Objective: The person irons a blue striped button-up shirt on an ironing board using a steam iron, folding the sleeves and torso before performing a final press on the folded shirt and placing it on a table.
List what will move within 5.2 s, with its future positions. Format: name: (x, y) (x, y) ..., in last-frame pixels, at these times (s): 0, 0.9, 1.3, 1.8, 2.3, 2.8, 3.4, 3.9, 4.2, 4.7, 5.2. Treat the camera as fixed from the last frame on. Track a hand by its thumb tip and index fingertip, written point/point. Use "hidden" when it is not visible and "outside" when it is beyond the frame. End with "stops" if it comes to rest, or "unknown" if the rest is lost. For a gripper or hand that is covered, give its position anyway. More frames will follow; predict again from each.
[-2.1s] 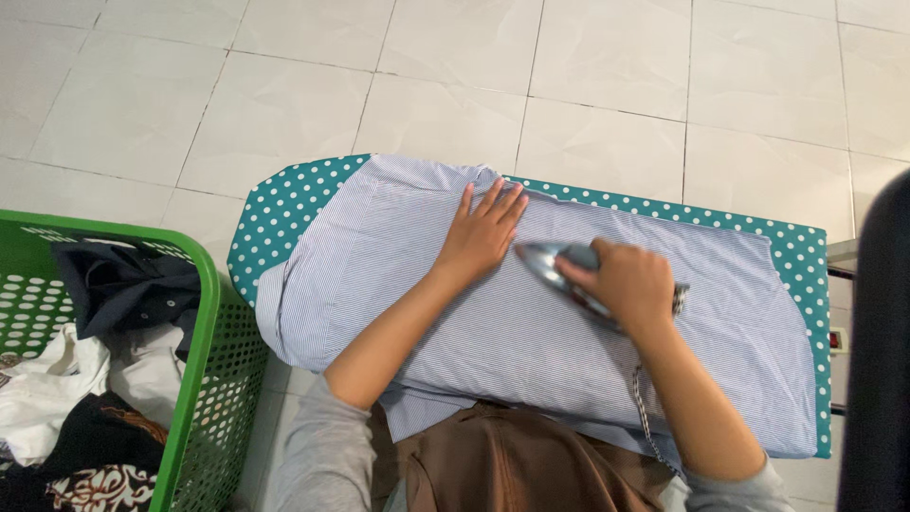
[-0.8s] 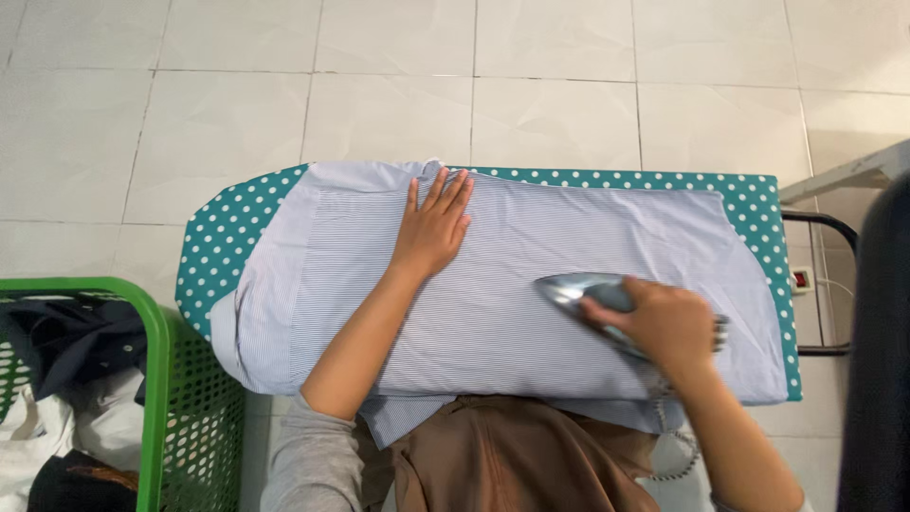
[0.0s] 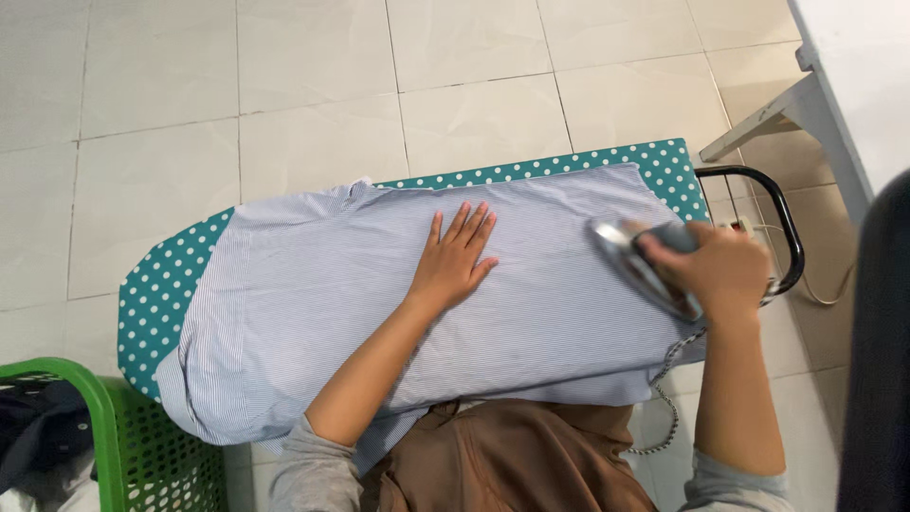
blue striped button-up shirt: (441, 313) (468, 318) (463, 305) (471, 290) (473, 291) (458, 297) (446, 292) (460, 283) (447, 285) (464, 277) (446, 279)
grey and chrome steam iron: (661, 263) (564, 232) (697, 247) (754, 238) (747, 240) (756, 247) (756, 247) (756, 247) (756, 247) (756, 247) hidden
left hand: (497, 260)/(491, 215) (509, 268)/(488, 207) (517, 264)/(509, 215) (656, 290)/(664, 239) (641, 296)/(649, 248) (436, 284)/(422, 243) (395, 278)/(377, 234) (389, 218)/(372, 181) (396, 287)/(385, 246) (398, 224)/(390, 187) (258, 332)/(269, 314)
right hand: (637, 246)/(691, 245) (533, 208)/(577, 215) (683, 207)/(730, 230) (757, 194)/(800, 221) (755, 203)/(794, 215) (529, 262)/(546, 223) (483, 268)/(497, 214) (474, 218)/(488, 166) (463, 286)/(476, 233) (461, 224)/(472, 174) (436, 386)/(417, 341)

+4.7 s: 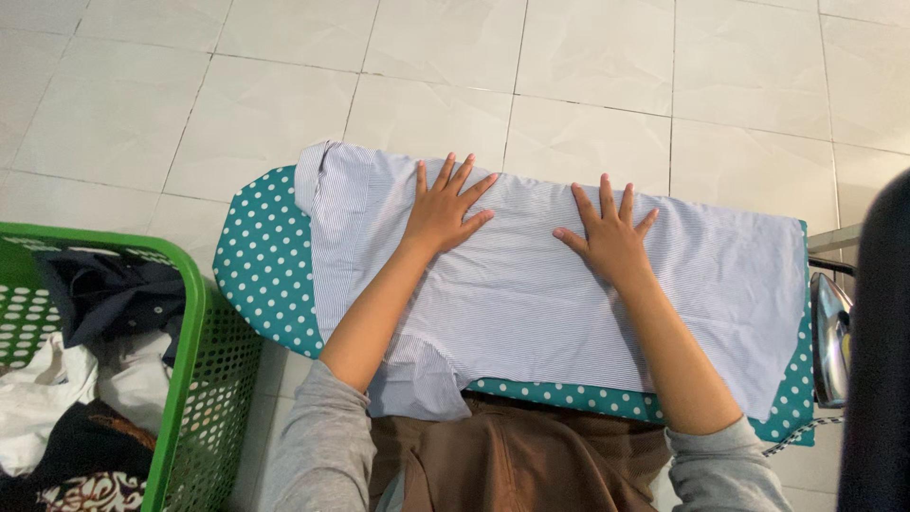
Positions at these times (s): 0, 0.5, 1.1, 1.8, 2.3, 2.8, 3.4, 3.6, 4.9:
blue striped button-up shirt: (540, 284) (536, 283) (514, 268) (509, 234) (500, 222) (502, 226) (518, 224) (516, 220) (524, 235)
left hand: (492, 215)/(493, 178) (337, 281)/(353, 267) (317, 279)/(322, 267) (330, 212)/(315, 220) (386, 253)/(374, 251) (379, 163)/(371, 169) (325, 206)/(316, 214) (332, 212)/(317, 226) (423, 234)/(420, 220)
right hand: (553, 232)/(576, 187) (499, 382)/(490, 333) (527, 285)/(527, 272) (513, 203)/(520, 191) (486, 233)/(487, 224) (497, 201)/(495, 192) (411, 173)/(414, 156) (403, 155)/(411, 152) (557, 265)/(552, 237)

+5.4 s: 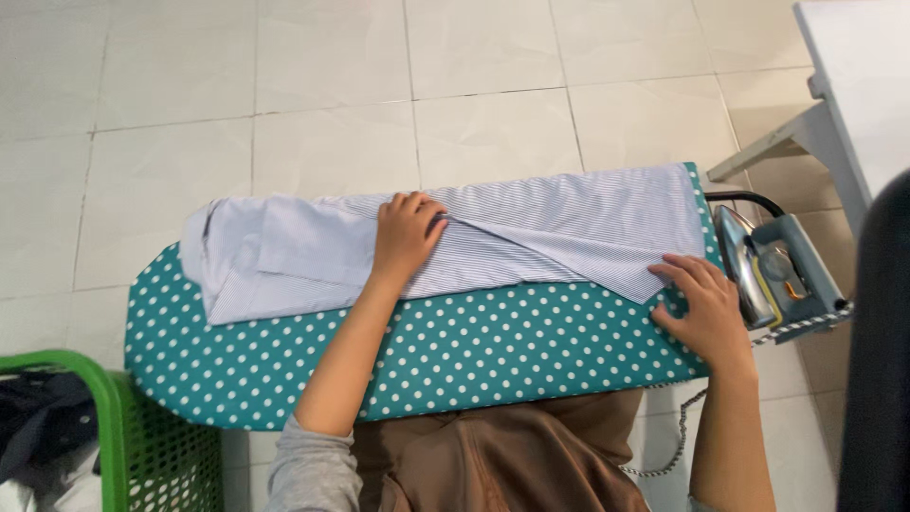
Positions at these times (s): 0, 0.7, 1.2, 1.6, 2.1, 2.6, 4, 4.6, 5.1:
blue striped button-up shirt: (462, 242) (451, 242) (455, 242) (457, 242) (446, 244) (466, 249) (480, 282) stops
left hand: (446, 224)/(444, 214) (443, 217)/(431, 215) (501, 259)/(504, 218) (506, 266)/(507, 225) (365, 307)/(382, 285) (268, 321)/(269, 285) (469, 376)/(487, 346) (450, 296)/(440, 289) (449, 285)/(441, 275)
right hand: (655, 305)/(651, 271) (663, 192)/(668, 196) (497, 291)/(497, 246) (657, 228)/(699, 202) (587, 277)/(569, 250) (434, 294)/(408, 265) (690, 360)/(677, 317) (633, 280)/(655, 267) (639, 257)/(658, 248)

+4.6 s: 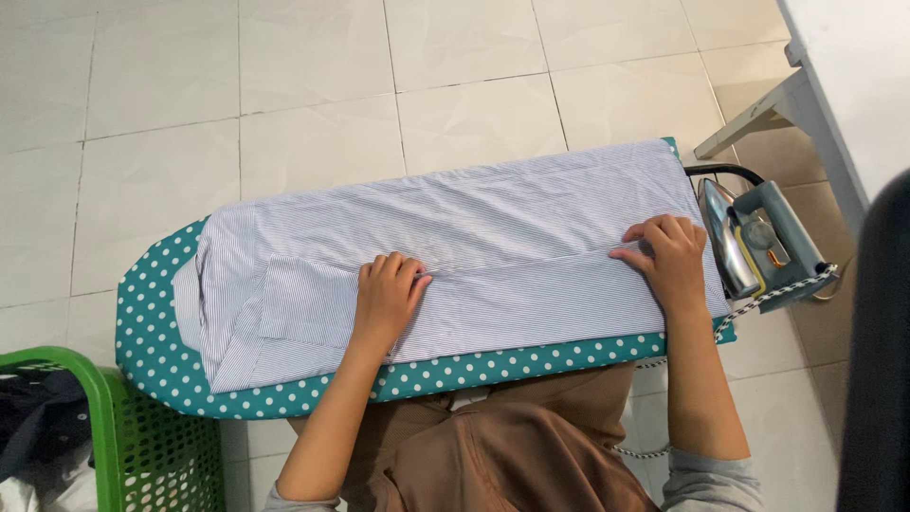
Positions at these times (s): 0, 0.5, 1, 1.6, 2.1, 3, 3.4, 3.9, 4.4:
blue striped button-up shirt: (455, 267) (457, 268) (453, 265) (456, 283) (433, 274) (443, 274) (446, 274) (458, 274) (470, 282)
left hand: (431, 279)/(420, 273) (429, 269)/(421, 260) (501, 328)/(497, 274) (291, 333)/(286, 320) (248, 365)/(232, 369) (264, 327)/(253, 303) (300, 274)/(273, 271) (324, 269)/(308, 240) (332, 284)/(319, 254)
right hand: (610, 256)/(631, 243) (616, 234)/(634, 225) (578, 288)/(583, 250) (434, 275)/(429, 252) (326, 271)/(340, 254) (314, 350)/(313, 335) (346, 282)/(340, 269) (350, 313)/(329, 279) (579, 257)/(591, 221)

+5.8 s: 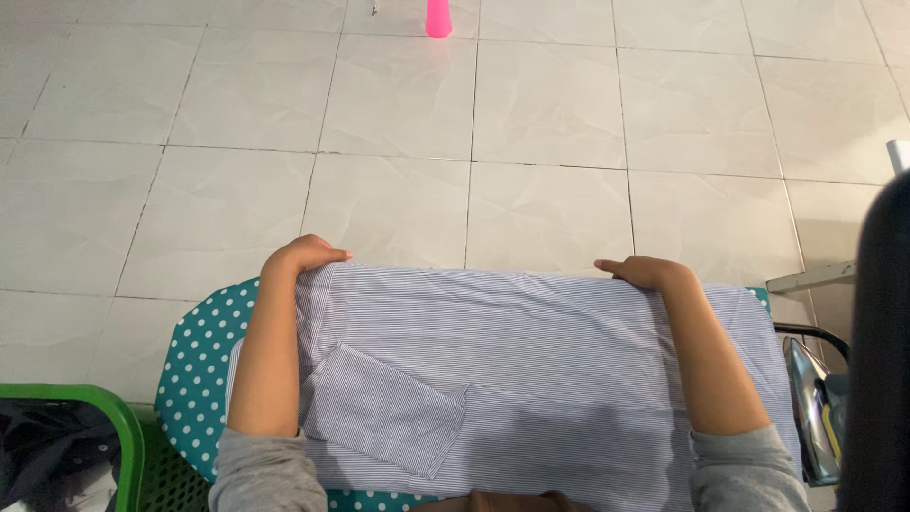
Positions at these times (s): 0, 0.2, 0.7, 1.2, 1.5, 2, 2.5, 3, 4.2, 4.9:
blue striped button-up shirt: (512, 377) (506, 372) (517, 421) (524, 417) (520, 436) (523, 436) (518, 426) (518, 406) (509, 387) (509, 384)
left hand: (349, 254)/(330, 264) (344, 235)/(332, 246) (291, 326)/(286, 322) (322, 317)/(301, 335) (325, 351)/(315, 358) (336, 398)/(319, 398) (330, 420)/(311, 427) (320, 346)/(285, 309) (538, 394)/(534, 310) (538, 396)/(535, 308)
right hand: (595, 265)/(616, 287) (607, 261)/(621, 262) (665, 378)/(683, 368) (538, 375)/(548, 355) (457, 371)/(454, 340) (442, 398)/(440, 362) (451, 400)/(450, 365) (507, 346)/(517, 306) (712, 347)/(748, 324) (713, 327)/(741, 329)

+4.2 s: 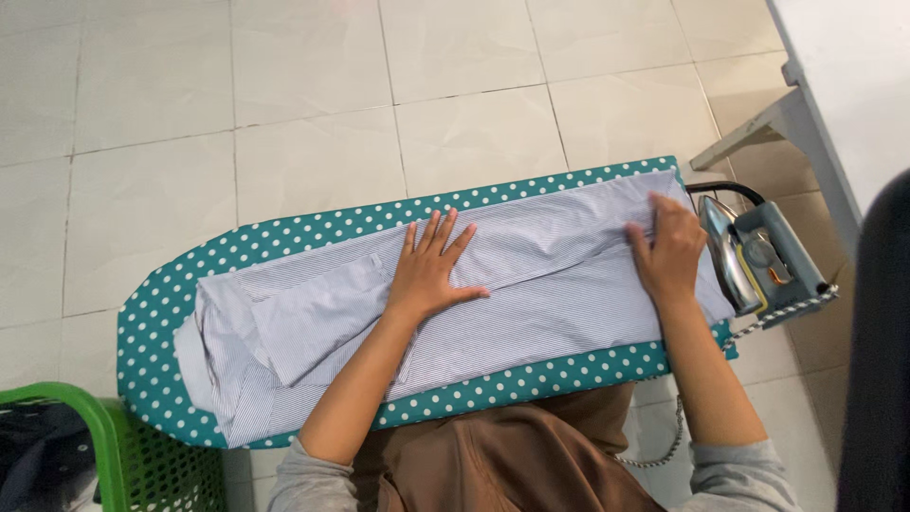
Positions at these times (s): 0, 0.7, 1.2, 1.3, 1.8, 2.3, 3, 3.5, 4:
left hand: (490, 299)/(473, 225) (490, 302)/(474, 224) (491, 304)/(478, 227) (492, 306)/(489, 238) (496, 293)/(495, 287) (496, 283)/(481, 228) (502, 321)/(503, 247) (498, 293)/(496, 288) (523, 270)/(511, 217)
right hand: (631, 221)/(657, 192) (633, 206)/(659, 204) (651, 200)/(670, 215) (646, 192)/(670, 210) (660, 194)/(687, 174) (499, 262)/(503, 216) (638, 248)/(661, 207) (657, 242)/(668, 224) (533, 230)/(534, 199)

